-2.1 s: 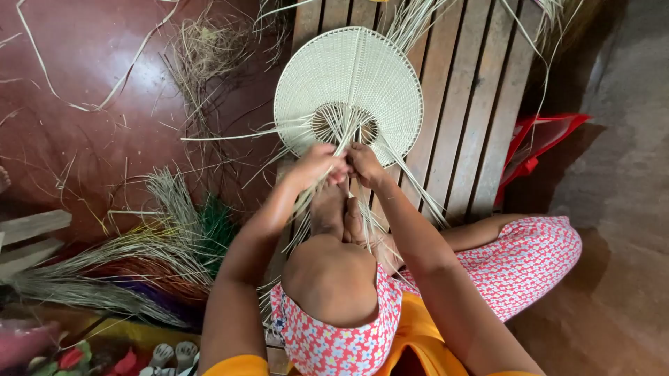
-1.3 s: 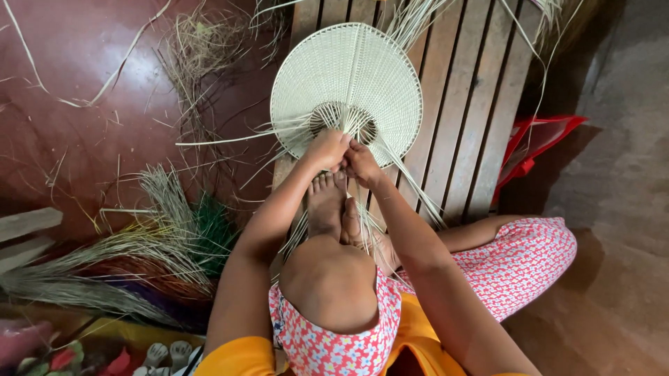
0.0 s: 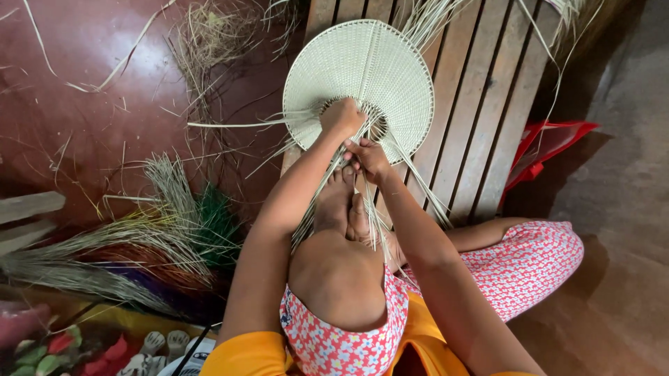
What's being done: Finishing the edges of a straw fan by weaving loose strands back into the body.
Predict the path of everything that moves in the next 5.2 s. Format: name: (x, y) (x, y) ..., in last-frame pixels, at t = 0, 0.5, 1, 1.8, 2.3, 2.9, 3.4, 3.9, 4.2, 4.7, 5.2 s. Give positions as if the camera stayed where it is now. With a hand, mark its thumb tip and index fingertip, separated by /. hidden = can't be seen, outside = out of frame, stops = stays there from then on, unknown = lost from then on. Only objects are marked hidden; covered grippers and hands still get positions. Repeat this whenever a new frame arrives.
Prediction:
left hand: (362, 115)/(355, 119) (334, 172)/(330, 178) (326, 99)/(314, 110) (333, 128)/(332, 126) (386, 230)/(379, 226) (344, 166)/(344, 173) (347, 141)/(345, 150) (349, 147)/(347, 151) (347, 150)/(346, 156) (350, 142)/(352, 155) (354, 147)/(354, 157)
right hand: (346, 140)/(352, 147) (349, 133)/(349, 141) (341, 144)/(350, 145) (343, 144)/(346, 148) (346, 147)/(353, 146) (351, 145)/(356, 148) (353, 144)/(352, 151) (351, 160)/(359, 163) (337, 132)/(342, 138) (388, 66)/(340, 77) (375, 136)/(390, 143)

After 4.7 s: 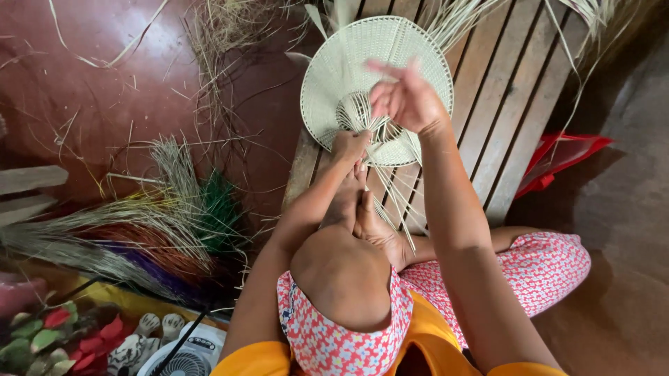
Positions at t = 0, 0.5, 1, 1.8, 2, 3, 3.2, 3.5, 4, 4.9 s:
right hand: (417, 55)/(366, 64) (391, 130)/(405, 138) (336, 187)/(346, 188) (331, 128)/(359, 100) (365, 141)/(395, 145) (395, 135)/(385, 135) (395, 128)/(385, 131) (379, 131)/(373, 139) (383, 125)/(372, 133) (398, 192)/(400, 204)

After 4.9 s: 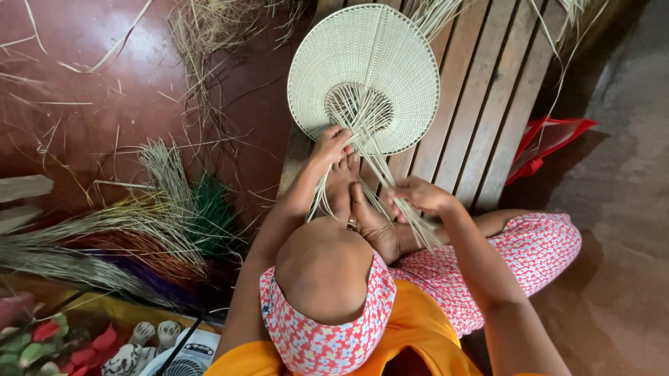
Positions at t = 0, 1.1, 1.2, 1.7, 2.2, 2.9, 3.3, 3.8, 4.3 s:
left hand: (352, 130)/(352, 136) (354, 135)/(352, 146) (354, 136)/(352, 145) (347, 143)/(345, 148) (361, 152)/(355, 160) (339, 135)/(336, 141) (258, 148)/(261, 150) (317, 112)/(314, 121) (338, 124)/(341, 132)
right hand: (387, 191)/(390, 202) (362, 131)/(358, 135) (354, 137)/(352, 143) (351, 137)/(357, 143) (349, 145)/(363, 137) (350, 125)/(358, 146) (351, 125)/(359, 144) (347, 125)/(357, 137) (350, 123)/(356, 134)

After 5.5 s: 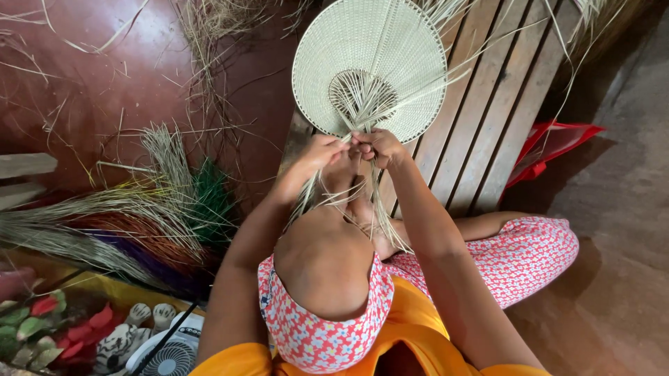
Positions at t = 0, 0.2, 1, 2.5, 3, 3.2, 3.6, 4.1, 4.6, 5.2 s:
left hand: (348, 144)/(349, 153) (297, 173)/(296, 181) (373, 128)/(366, 120) (358, 128)/(348, 136) (359, 131)/(349, 136) (356, 130)/(349, 135) (358, 129)/(355, 132) (350, 131)/(340, 138) (355, 127)/(345, 133) (364, 128)/(346, 131)
right hand: (354, 132)/(361, 132) (355, 133)/(362, 131) (359, 138)/(360, 133) (378, 178)/(378, 186) (378, 144)/(380, 135) (361, 144)/(364, 140) (363, 129)/(362, 135) (387, 64)/(365, 76) (362, 125)/(355, 137) (350, 139)/(346, 152)

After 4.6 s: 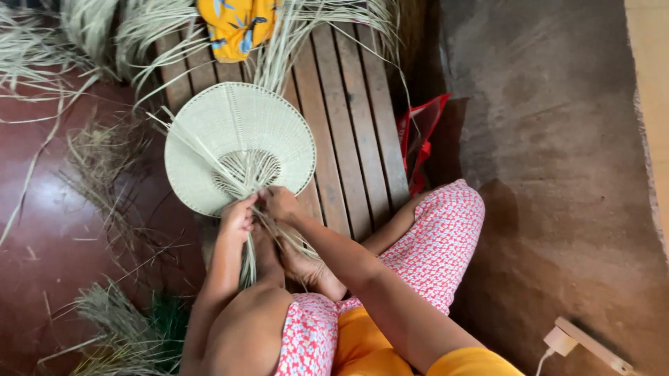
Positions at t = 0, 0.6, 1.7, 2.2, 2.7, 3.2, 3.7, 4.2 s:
round woven straw fan: (240, 149) (239, 149) (240, 148) (254, 141) (255, 141) (253, 140) (252, 134) (247, 134)
right hand: (260, 190)/(262, 201) (256, 208)/(261, 218) (266, 201)/(269, 193) (276, 205)/(267, 196) (273, 189)/(269, 184) (271, 193)/(273, 173) (253, 195)/(255, 192) (232, 244)/(237, 246)

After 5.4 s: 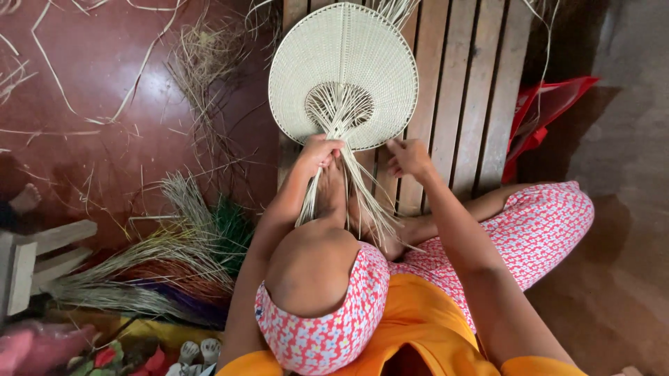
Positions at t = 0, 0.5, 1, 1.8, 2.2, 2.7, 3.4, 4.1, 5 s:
left hand: (342, 141)/(335, 146) (344, 131)/(337, 144) (344, 130)/(338, 143) (343, 131)/(335, 135) (343, 134)/(337, 138) (340, 131)/(337, 137) (329, 128)/(331, 132) (327, 128)/(327, 138) (338, 144)/(335, 148)
right hand: (392, 141)/(391, 149) (385, 131)/(382, 137) (386, 131)/(383, 138) (346, 131)/(343, 139) (367, 158)/(373, 162) (338, 123)/(342, 127) (346, 146)/(349, 151) (338, 138)/(342, 143) (341, 142)/(344, 142)

